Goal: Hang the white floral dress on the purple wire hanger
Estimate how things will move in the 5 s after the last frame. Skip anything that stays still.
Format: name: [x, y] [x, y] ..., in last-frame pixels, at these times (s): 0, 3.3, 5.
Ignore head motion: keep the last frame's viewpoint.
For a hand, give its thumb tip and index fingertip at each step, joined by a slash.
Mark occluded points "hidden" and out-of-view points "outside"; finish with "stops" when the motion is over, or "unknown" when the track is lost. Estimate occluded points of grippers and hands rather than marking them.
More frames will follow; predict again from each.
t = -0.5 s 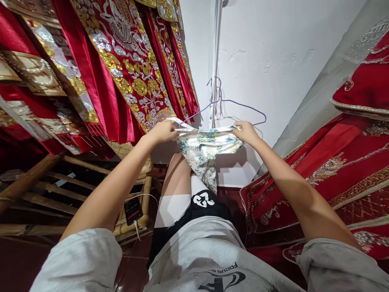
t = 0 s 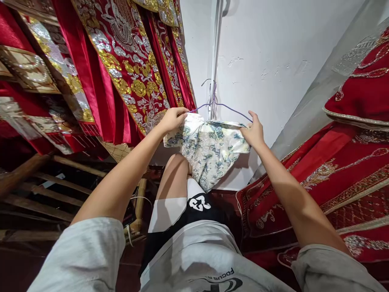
white floral dress: [208, 150] [191, 147] [209, 153]
purple wire hanger: [215, 111] [206, 110] [208, 110]
left hand: [188, 115]/[190, 116] [180, 159]/[190, 159] [204, 111]/[203, 114]
right hand: [240, 129]/[239, 118] [207, 157]/[208, 169] [206, 117]/[207, 126]

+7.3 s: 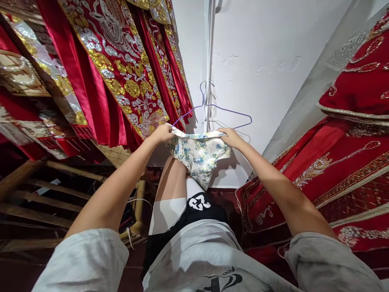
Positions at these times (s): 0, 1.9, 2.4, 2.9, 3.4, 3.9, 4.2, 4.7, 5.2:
white floral dress: [201, 153] [199, 168] [197, 155] [207, 153] [205, 149] [210, 146] [210, 148] [206, 145] [206, 145]
purple wire hanger: [205, 114] [174, 138] [204, 121] [205, 118] [211, 114] stops
left hand: [175, 136]/[172, 136] [165, 111]/[177, 125] [188, 128]/[195, 126] [195, 155]/[192, 149] [192, 161]/[187, 154] [208, 168]/[207, 165] [210, 170]/[210, 172] [207, 168]/[207, 167] [206, 174]/[209, 174]
right hand: [221, 138]/[213, 138] [209, 145]/[200, 137] [224, 138]/[228, 122] [223, 137]/[228, 116] [202, 161]/[204, 168] [206, 166]/[208, 174] [211, 138]/[213, 145] [214, 118]/[214, 127] [209, 124]/[212, 127]

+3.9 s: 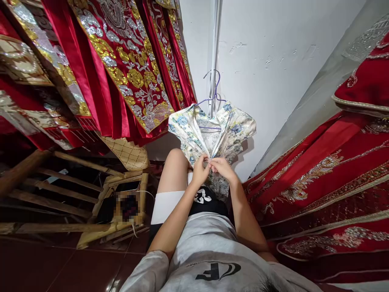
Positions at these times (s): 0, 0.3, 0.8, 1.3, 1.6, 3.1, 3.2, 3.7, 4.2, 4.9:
white floral dress: [213, 140] [212, 142] [209, 139] [208, 139] [209, 139] [212, 146] [212, 147] [211, 149] [207, 147] [212, 170]
purple wire hanger: [213, 108] [213, 108] [213, 108] [213, 108] [213, 108] [213, 108] [213, 108] [213, 108] [204, 105] [214, 106]
left hand: [209, 163]/[208, 160] [212, 164]/[211, 166] [209, 162]/[209, 162] [208, 168]/[211, 169] [209, 169]/[212, 170] [211, 115]/[213, 117] [211, 114]/[213, 117] [200, 99]/[200, 103] unknown
right hand: [208, 160]/[210, 168] [214, 132]/[216, 139] [218, 112]/[217, 121] [212, 118]/[215, 121] [213, 119]/[214, 123] [217, 116]/[218, 115] [215, 115]/[217, 121] [213, 124]/[214, 133] [209, 154]/[210, 160] [215, 150]/[211, 151]

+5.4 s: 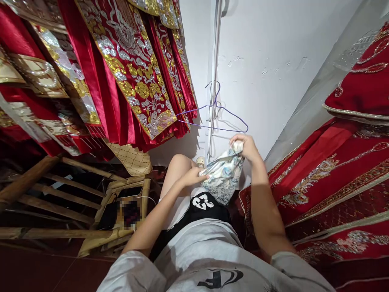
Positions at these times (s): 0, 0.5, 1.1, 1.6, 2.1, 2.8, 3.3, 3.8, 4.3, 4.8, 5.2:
white floral dress: [222, 173] [210, 159] [211, 155] [220, 153] [215, 152] hidden hidden [207, 149] [202, 147] [204, 143] [206, 144]
left hand: [212, 179]/[203, 180] [184, 147]/[180, 149] [189, 121]/[193, 119] [191, 120]/[187, 120] [184, 118]/[181, 124] unknown
right hand: [231, 149]/[228, 146] [231, 135]/[230, 135] [235, 136]/[235, 129] unknown

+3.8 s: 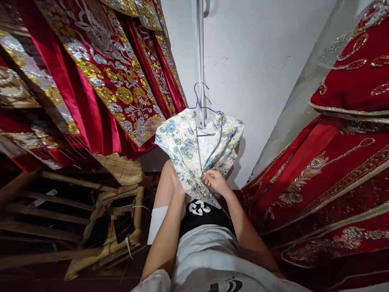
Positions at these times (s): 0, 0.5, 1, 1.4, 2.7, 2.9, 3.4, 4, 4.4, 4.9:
white floral dress: [199, 152] [195, 151] [197, 147] [199, 148] [205, 147] [213, 148] [207, 170] [206, 165] [197, 156] [200, 156]
left hand: [182, 166]/[193, 164] [193, 172]/[191, 168] [203, 177]/[204, 173] [204, 176]/[203, 180] [173, 144]/[172, 149] [191, 154]/[188, 155] [209, 150]/[210, 153] [192, 167]/[190, 169] [171, 143]/[171, 146] [173, 126]/[178, 126]
right hand: [201, 173]/[204, 181] [208, 168]/[211, 176] [202, 172]/[204, 178] [203, 144]/[203, 149] [199, 163]/[199, 169] [204, 166]/[206, 172] [218, 149]/[205, 153] [216, 129]/[213, 126] [220, 132]/[222, 136] [224, 130]/[231, 120]

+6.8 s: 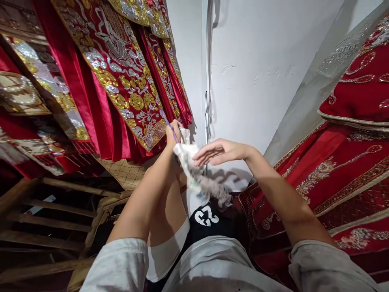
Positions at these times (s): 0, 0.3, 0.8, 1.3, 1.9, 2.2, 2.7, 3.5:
white floral dress: [199, 174] [171, 178] [204, 143] [208, 156] [200, 157] [205, 152] [204, 155] [212, 158]
purple wire hanger: [173, 134] [168, 152] [222, 109] [208, 123] [211, 120] stops
right hand: [209, 156]/[195, 152] [202, 156]/[199, 127] [236, 133]/[245, 124] [221, 150]/[225, 133] [205, 169]/[207, 176] [204, 176]/[204, 181] [213, 136]/[216, 141] [208, 143]/[209, 150]

